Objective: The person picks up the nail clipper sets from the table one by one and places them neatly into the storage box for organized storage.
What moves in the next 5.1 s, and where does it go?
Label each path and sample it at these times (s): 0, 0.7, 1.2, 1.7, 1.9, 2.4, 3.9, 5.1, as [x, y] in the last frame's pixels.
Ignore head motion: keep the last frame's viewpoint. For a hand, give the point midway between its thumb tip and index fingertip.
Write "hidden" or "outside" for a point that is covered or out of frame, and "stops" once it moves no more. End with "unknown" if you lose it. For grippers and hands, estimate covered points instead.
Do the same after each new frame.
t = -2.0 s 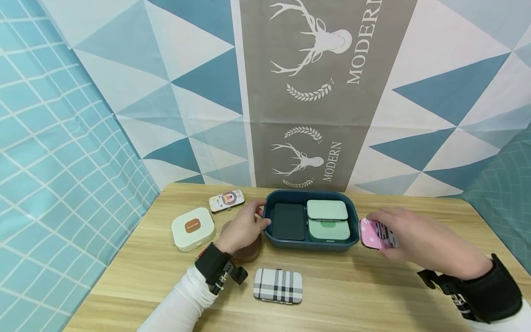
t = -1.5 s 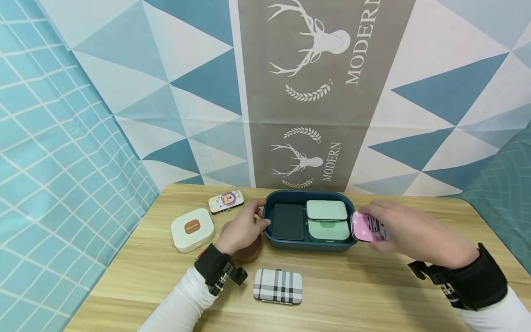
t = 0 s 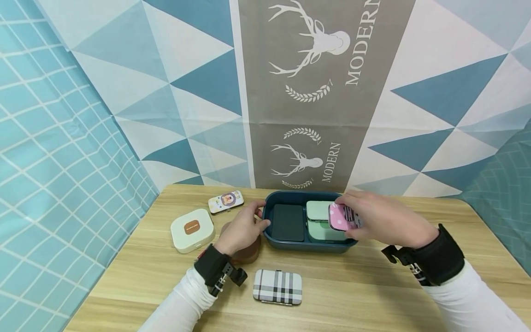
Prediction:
pink cartoon nail clipper case: [351, 218] [340, 217] [335, 219] [332, 223] [332, 224] [331, 227] stops
right hand: [338, 222] [327, 221] [322, 223] [316, 226] [316, 227] [315, 231] stops

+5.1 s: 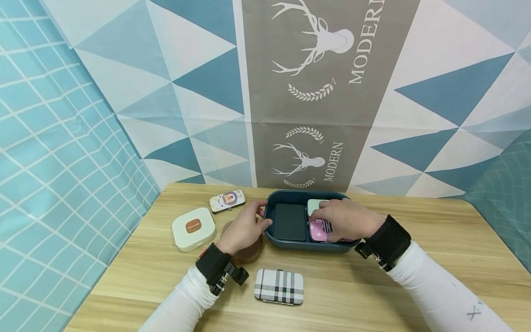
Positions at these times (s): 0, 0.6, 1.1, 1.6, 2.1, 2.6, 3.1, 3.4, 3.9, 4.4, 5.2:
right hand: [315, 233] [316, 234] [321, 235] [326, 235] [329, 232] [333, 221] [339, 211] [344, 209] [354, 206] [357, 210] [357, 211]

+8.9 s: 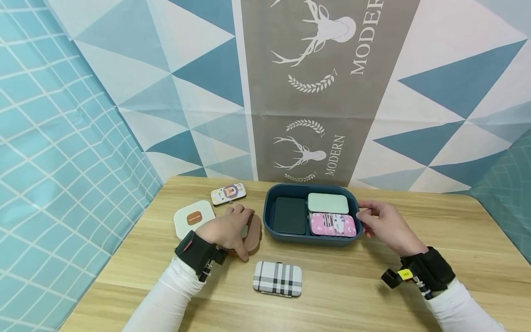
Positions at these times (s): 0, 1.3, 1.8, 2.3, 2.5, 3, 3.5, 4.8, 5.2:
brown square nail clipper case: [241, 232] [241, 231] [240, 227] [238, 220] [240, 216] [248, 210] [260, 205] [279, 203] [284, 203]
left hand: [247, 236] [244, 233] [243, 229] [239, 219] [241, 216] [250, 209] [262, 204] [282, 201] [287, 201]

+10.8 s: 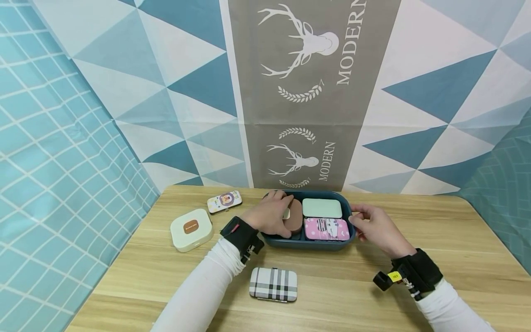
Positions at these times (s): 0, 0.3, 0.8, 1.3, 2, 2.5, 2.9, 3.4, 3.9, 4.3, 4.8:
left hand: [288, 215] [288, 214] [288, 213] [283, 210] [274, 207] [268, 204] [259, 199] [248, 195] [239, 196] [232, 195] [227, 196]

